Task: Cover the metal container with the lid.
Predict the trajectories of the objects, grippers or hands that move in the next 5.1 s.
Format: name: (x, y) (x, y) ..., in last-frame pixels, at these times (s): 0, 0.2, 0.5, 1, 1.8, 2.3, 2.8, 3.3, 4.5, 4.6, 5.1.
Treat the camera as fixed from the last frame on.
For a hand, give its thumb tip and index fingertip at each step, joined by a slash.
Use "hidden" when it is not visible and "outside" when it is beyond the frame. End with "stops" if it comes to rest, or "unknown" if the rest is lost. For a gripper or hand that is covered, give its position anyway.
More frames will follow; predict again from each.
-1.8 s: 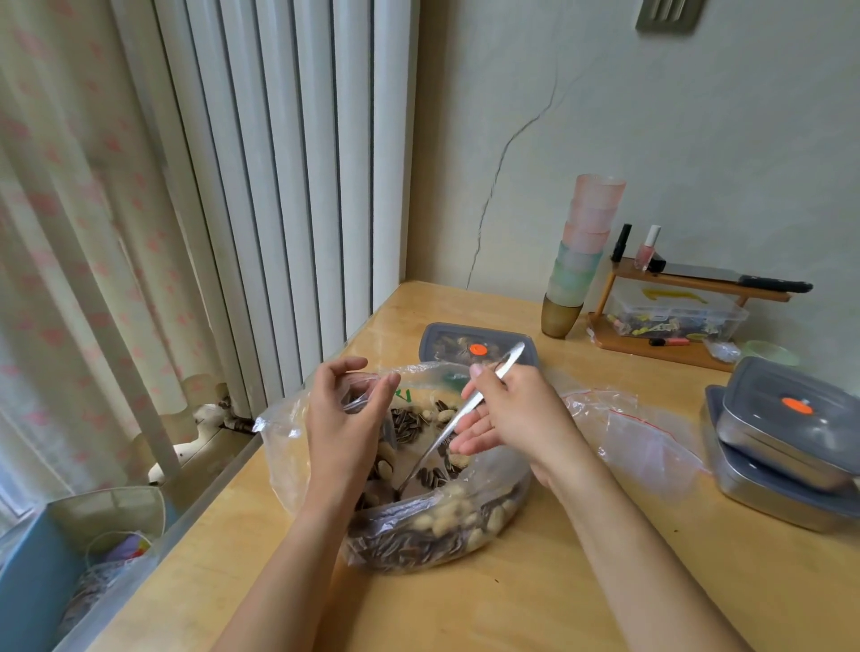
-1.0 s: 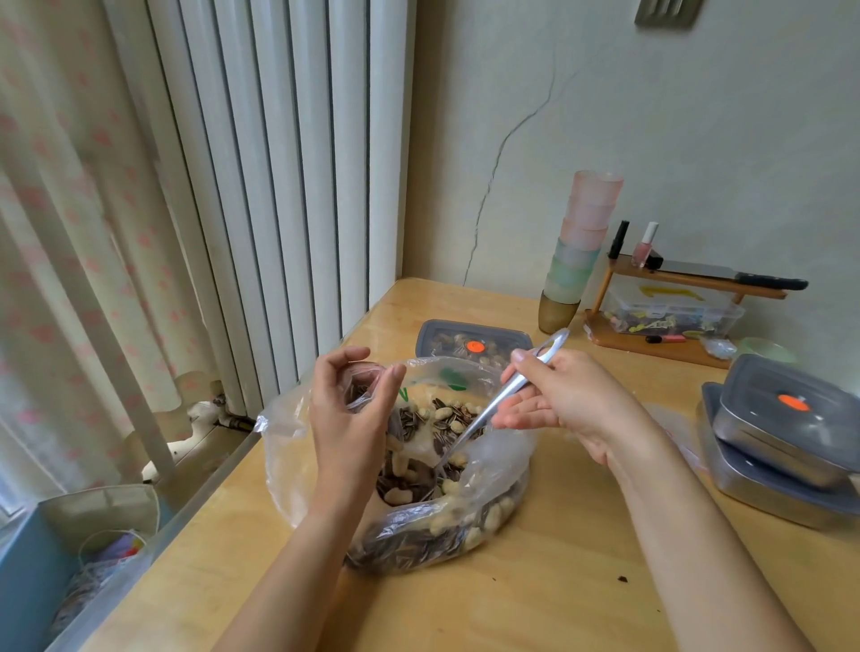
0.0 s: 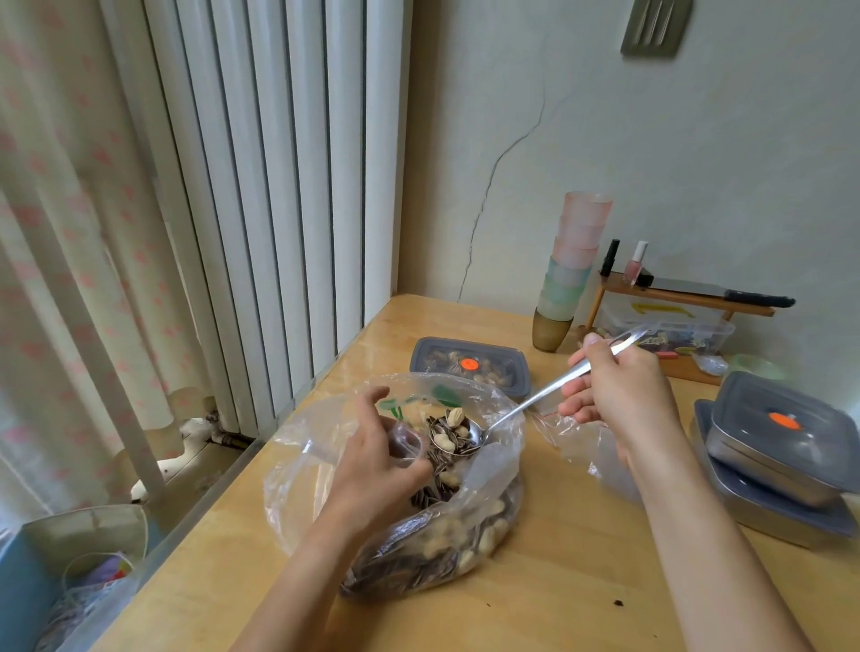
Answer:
metal spoon: (533, 399) (536, 409) (534, 414) (535, 412) (487, 365) (512, 372) (528, 402) (492, 430) (576, 439) stops
small clear zip bag of nuts: (403, 450) (404, 448) (400, 445) (398, 444) (413, 445) (406, 446) (390, 435) (390, 433) (416, 442) stops
left hand: (424, 452)/(395, 390) (424, 451)/(393, 389) (417, 443)/(386, 392) (417, 443)/(390, 393) (441, 442)/(399, 393) (440, 438)/(397, 392) (413, 420)/(387, 389) (417, 415)/(398, 382) (443, 444)/(409, 378) stops
right hand: (595, 340)/(574, 369) (582, 342)/(566, 373) (580, 351)/(565, 384) (577, 346)/(561, 380) (516, 308)/(502, 338) (567, 311)/(544, 341) (583, 344)/(559, 375) (523, 395)/(535, 447) (439, 416)/(440, 420) (422, 424)/(432, 426) (429, 424)/(442, 428)

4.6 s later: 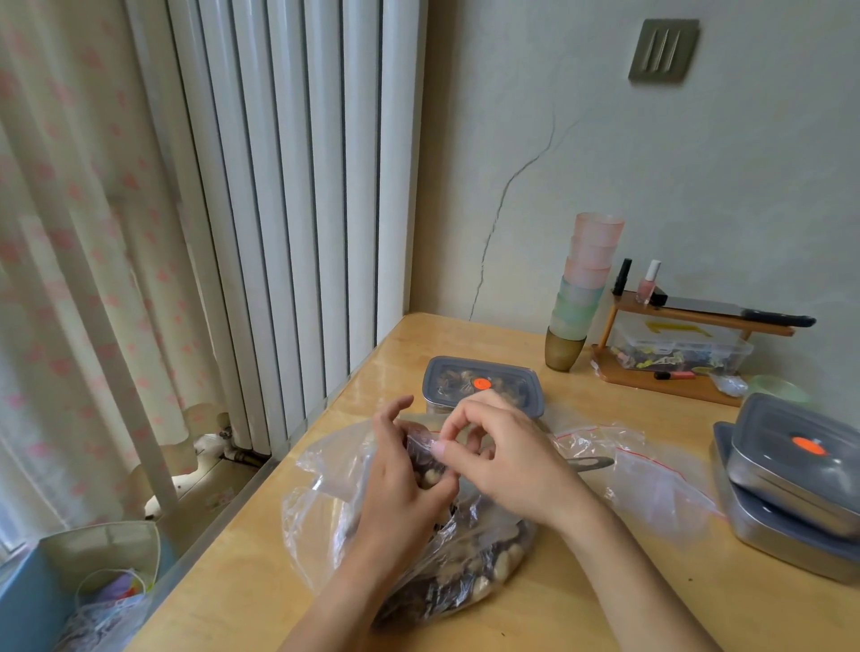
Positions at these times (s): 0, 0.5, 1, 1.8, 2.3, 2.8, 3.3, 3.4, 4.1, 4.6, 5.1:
small clear zip bag of nuts: (426, 464) (427, 463) (433, 466) (442, 475) (448, 474) (445, 471) (440, 474) (439, 475) (441, 471) (437, 477) (438, 480)
left hand: (454, 468)/(419, 399) (454, 463)/(419, 399) (459, 466)/(424, 401) (465, 484)/(431, 402) (471, 473)/(439, 415) (474, 465)/(442, 413) (470, 473)/(446, 415) (471, 474)/(447, 416) (464, 454)/(459, 440) (442, 446)/(445, 445) (447, 448)/(453, 442)
right hand: (436, 446)/(446, 448) (443, 445)/(455, 450) (465, 434)/(458, 445) (457, 439)/(472, 455) (476, 431)/(475, 443) (481, 468)/(479, 466) (457, 455)/(465, 465) (454, 458)/(464, 465) (472, 446)/(468, 447) (464, 442)/(464, 438) (467, 438)/(464, 443)

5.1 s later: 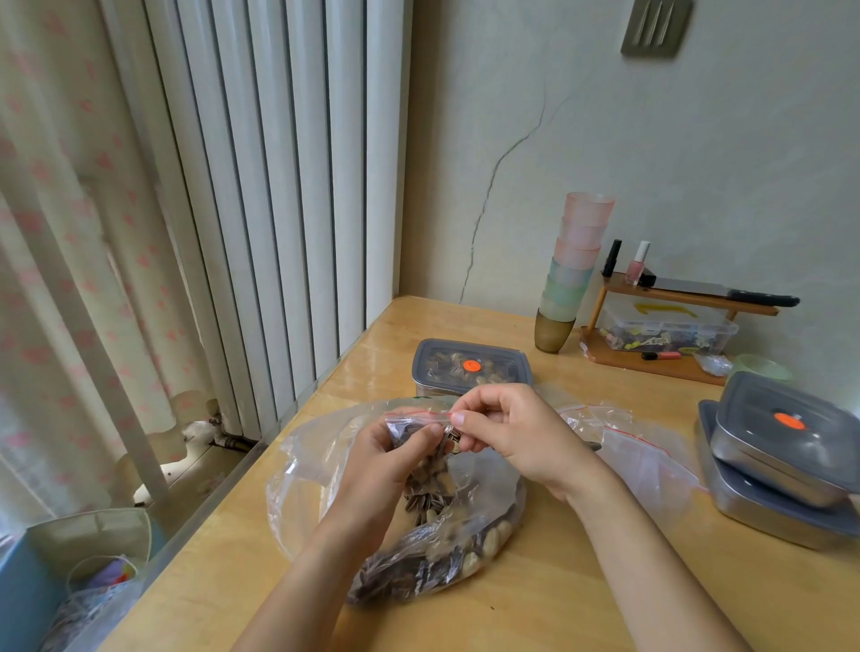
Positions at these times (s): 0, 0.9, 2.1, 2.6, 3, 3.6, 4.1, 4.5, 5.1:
left hand: (436, 428)/(442, 423) (437, 425)/(435, 424) (432, 423)/(430, 428) (442, 420)/(433, 430) (423, 414)/(427, 427) (435, 422)/(438, 438) (439, 425)/(438, 435) (436, 420)/(442, 429) (431, 419)/(440, 430)
right hand: (456, 418)/(454, 424) (445, 416)/(444, 423) (438, 418)/(436, 424) (441, 414)/(443, 419) (443, 415)/(444, 419) (445, 411)/(444, 416) (446, 423)/(441, 424) (446, 421)/(443, 412) (440, 420)/(441, 408)

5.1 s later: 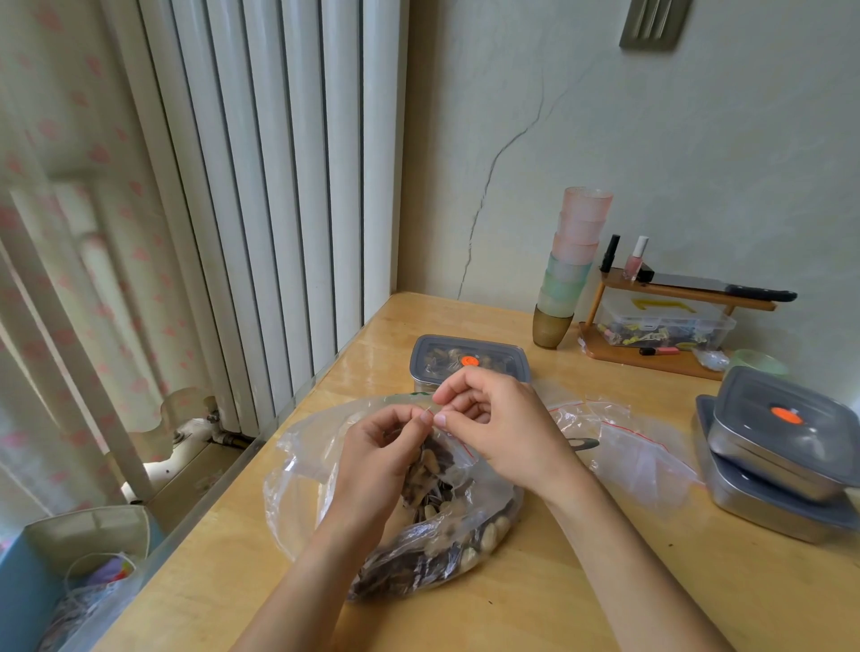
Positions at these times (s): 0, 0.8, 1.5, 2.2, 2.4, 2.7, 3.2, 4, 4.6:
small clear zip bag of nuts: (433, 464) (436, 464) (432, 464) (433, 460) (432, 459) (435, 458) (437, 458) (434, 461) (442, 440)
right hand: (438, 416)/(439, 404) (446, 416)/(448, 425) (438, 417)/(444, 426) (450, 403)/(448, 421) (447, 406)/(448, 421) (444, 416)/(449, 423) (445, 417)/(447, 423) (445, 417)/(448, 427) (450, 392)/(445, 399)

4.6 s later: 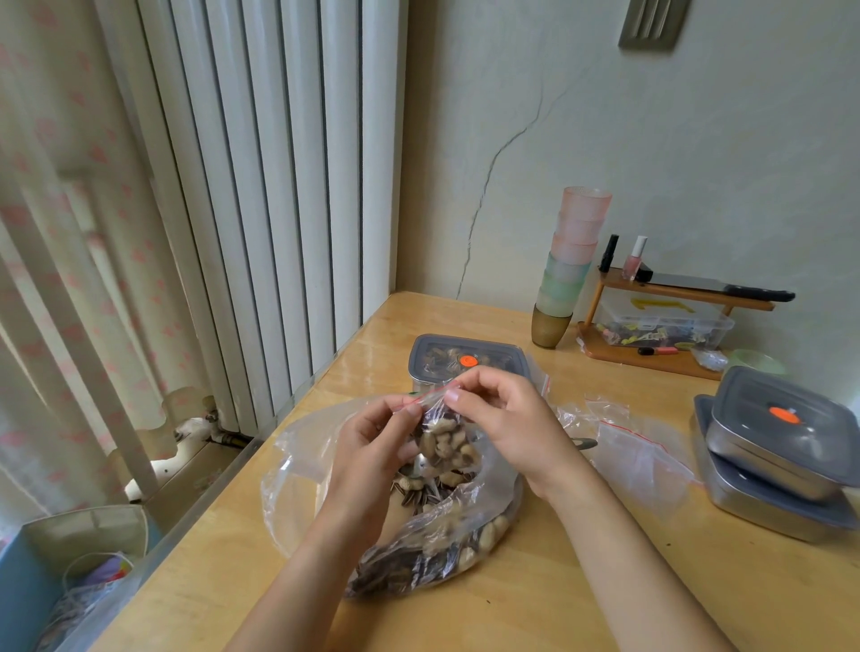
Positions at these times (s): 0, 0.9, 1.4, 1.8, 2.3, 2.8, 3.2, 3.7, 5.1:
small clear zip bag of nuts: (441, 440) (435, 446) (432, 447) stops
right hand: (448, 391)/(443, 398) (441, 396)/(439, 399) (435, 397)/(437, 405) (431, 405)/(431, 412) (435, 405)/(436, 411) (436, 403)/(439, 411) (436, 405)/(441, 412) (442, 410)/(446, 417) (447, 406)/(458, 416)

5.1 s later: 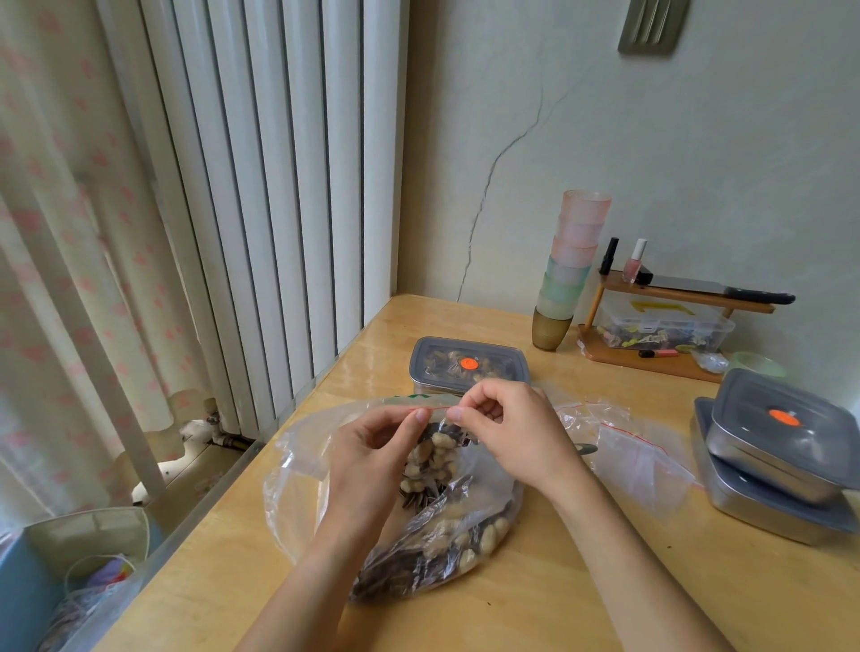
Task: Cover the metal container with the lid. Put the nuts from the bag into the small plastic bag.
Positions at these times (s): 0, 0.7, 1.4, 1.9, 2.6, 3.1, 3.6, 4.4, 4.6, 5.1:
small clear zip bag of nuts: (431, 454) (443, 435) (432, 428) (448, 424) (662, 580) (532, 573) (458, 651) outside outside outside
rectangular metal container: (777, 457) (777, 457) (777, 457) (777, 457) (782, 458) (731, 476) outside outside outside outside
grey lid with orange valve: (785, 422) (785, 422) (785, 422) (785, 422) (799, 424) (717, 450) (614, 610) (607, 632) (607, 632) (613, 607)
left hand: (424, 412)/(430, 413) (459, 438)/(423, 390) (450, 440)/(436, 406) (453, 424)/(449, 403) (649, 499)/(666, 556) (537, 500)/(528, 554) (490, 590)/(531, 572) outside/(523, 491) outside/(534, 519) outside/(533, 514)
right hand: (448, 408)/(459, 418) (469, 390)/(474, 382) (445, 415)/(441, 399) (458, 400)/(474, 427) (825, 458)/(843, 493) (802, 498)/outside (682, 581)/(702, 583) (644, 510)/(659, 522) (636, 512)/(656, 527) (670, 488)/(683, 527)

